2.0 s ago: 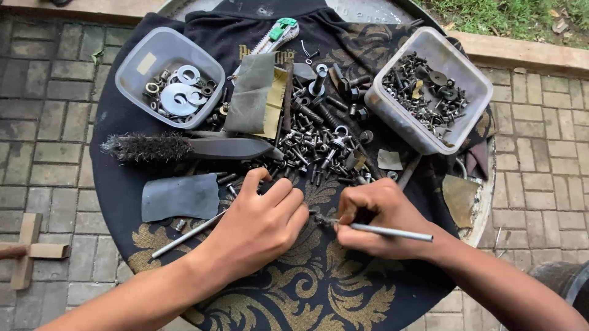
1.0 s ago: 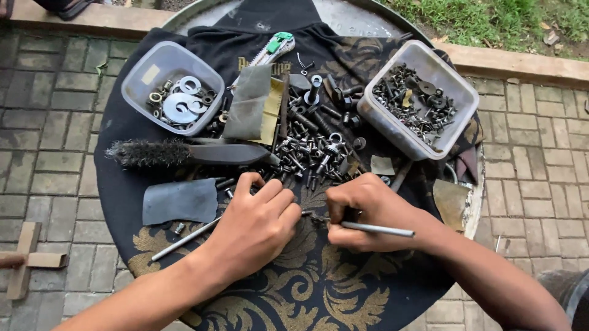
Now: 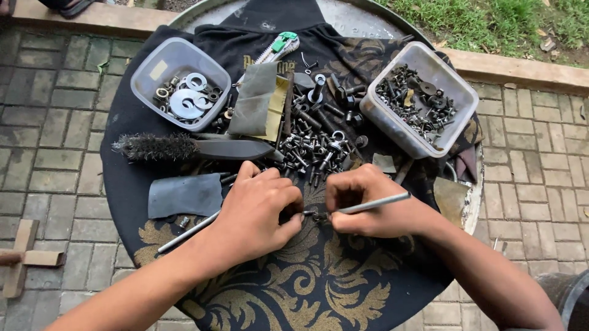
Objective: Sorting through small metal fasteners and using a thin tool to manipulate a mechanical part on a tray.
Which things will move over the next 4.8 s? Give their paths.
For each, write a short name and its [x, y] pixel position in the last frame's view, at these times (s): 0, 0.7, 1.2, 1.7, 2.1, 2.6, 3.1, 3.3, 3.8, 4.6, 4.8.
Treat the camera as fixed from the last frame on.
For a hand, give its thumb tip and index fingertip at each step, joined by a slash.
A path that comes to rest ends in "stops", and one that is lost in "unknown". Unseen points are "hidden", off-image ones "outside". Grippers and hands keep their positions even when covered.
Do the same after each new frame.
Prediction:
thin silver-handled wire brush: [361, 208] [365, 214] [361, 224] [359, 228] [361, 230] [347, 218] [350, 229] [352, 222] [355, 217] [356, 212] [357, 213]
right hand: [334, 214]/[340, 219] [323, 213]/[340, 219] [328, 234]/[342, 228] [328, 236]/[342, 228] [326, 234]/[344, 230] [318, 228]/[331, 228] [325, 239]/[339, 232] [321, 225]/[338, 222] [325, 231]/[335, 226] [328, 223]/[332, 221] [323, 216]/[334, 216]

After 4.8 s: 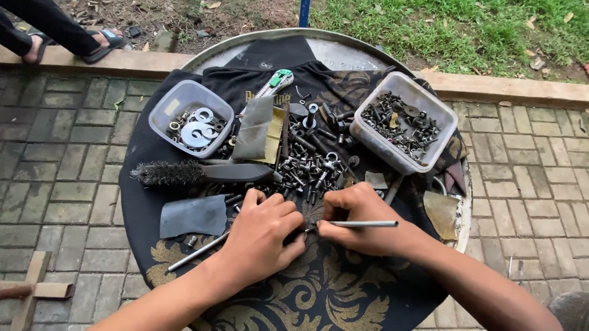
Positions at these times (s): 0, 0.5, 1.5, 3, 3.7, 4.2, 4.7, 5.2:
thin silver-handled wire brush: [353, 224] [347, 236] [346, 239] [350, 233] [358, 238] [354, 249] [356, 255] [356, 245]
right hand: [322, 229]/[333, 229] [319, 238]/[334, 235] [318, 243]/[333, 238] [319, 238]/[332, 235] [321, 233]/[326, 234] [317, 240]/[331, 240] [323, 243]/[336, 246] [316, 235]/[334, 238]

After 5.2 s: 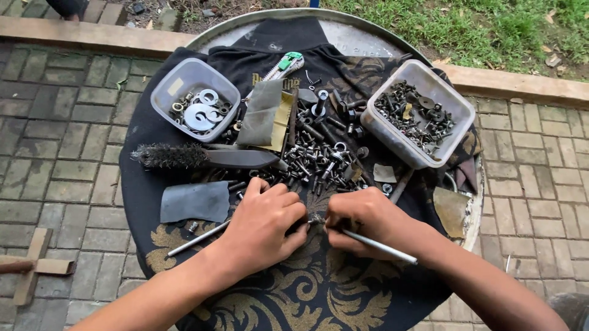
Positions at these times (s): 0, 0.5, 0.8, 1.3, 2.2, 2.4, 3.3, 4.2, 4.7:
thin silver-handled wire brush: [364, 240] [360, 243] [362, 244] [364, 250] [363, 244] [364, 233] [372, 226] [350, 265] [359, 271]
left hand: [304, 225]/[295, 221] [304, 226]/[294, 220] [304, 227]/[295, 221] [306, 228]/[296, 220] [303, 228]/[294, 222] [304, 228]/[296, 221] [310, 236]/[299, 214] [303, 227]/[296, 220] [305, 228]/[297, 222]
right hand: [323, 228]/[341, 232] [329, 242]/[338, 233] [329, 243]/[338, 234] [331, 249]/[343, 242] [333, 248]/[344, 243] [329, 233]/[334, 229] [336, 218]/[344, 215] [326, 249]/[337, 244] [334, 257]/[346, 251]

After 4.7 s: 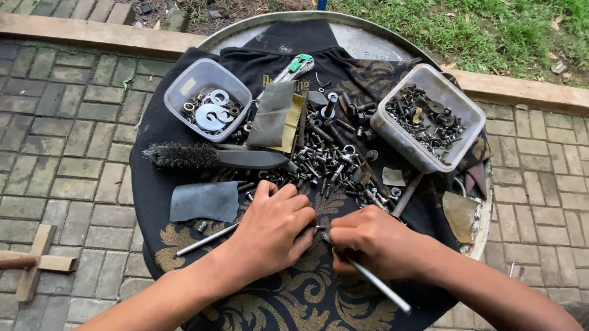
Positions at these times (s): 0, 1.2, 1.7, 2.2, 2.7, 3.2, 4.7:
thin silver-handled wire brush: [366, 273] [374, 259] [376, 252] [373, 249] [371, 258] [369, 260] [374, 260]
right hand: [340, 258]/[353, 253] [340, 246]/[354, 244] [344, 247]/[353, 238] [345, 249]/[347, 238] [342, 258]/[350, 246] [346, 260]/[347, 248] [342, 265]/[354, 251]

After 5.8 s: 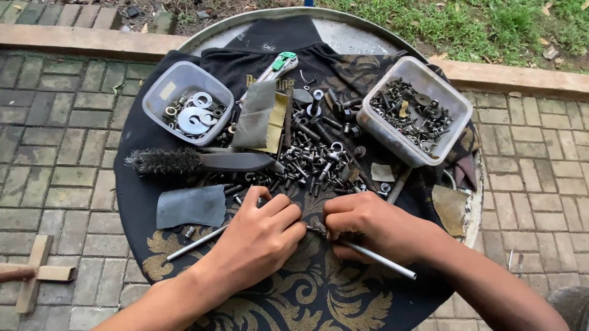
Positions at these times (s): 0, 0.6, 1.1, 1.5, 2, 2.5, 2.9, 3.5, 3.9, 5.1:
thin silver-handled wire brush: [363, 251] [363, 255] [361, 251] [362, 249] [358, 244] [365, 255] [363, 243] [368, 248] [364, 239] [360, 248]
left hand: [298, 235]/[292, 235] [296, 228]/[293, 227] [294, 228]/[291, 226] [295, 229]/[290, 228] [296, 228]/[291, 228] [296, 225]/[290, 227] [295, 226]/[291, 228] [293, 223]/[289, 225] [291, 223]/[288, 225] [298, 225]/[292, 229]
right hand: [340, 253]/[343, 241] [333, 254]/[341, 240] [337, 251]/[345, 238] [338, 251]/[340, 239] [334, 241]/[333, 233] [335, 253]/[338, 244] [337, 246]/[336, 236] [338, 253]/[345, 244] [337, 240]/[336, 233] [333, 244]/[345, 240]

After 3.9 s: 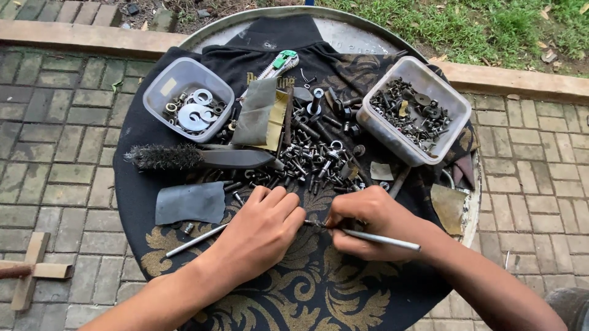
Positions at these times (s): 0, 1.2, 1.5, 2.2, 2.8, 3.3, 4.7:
thin silver-handled wire brush: [365, 236] [362, 246] [361, 238] [367, 233] [361, 239] [363, 227] [363, 254]
right hand: [338, 237]/[338, 230] [334, 242]/[347, 237] [332, 239]/[343, 231] [337, 235]/[345, 227] [334, 242]/[344, 235] [333, 229]/[343, 224] [338, 253]/[341, 242]

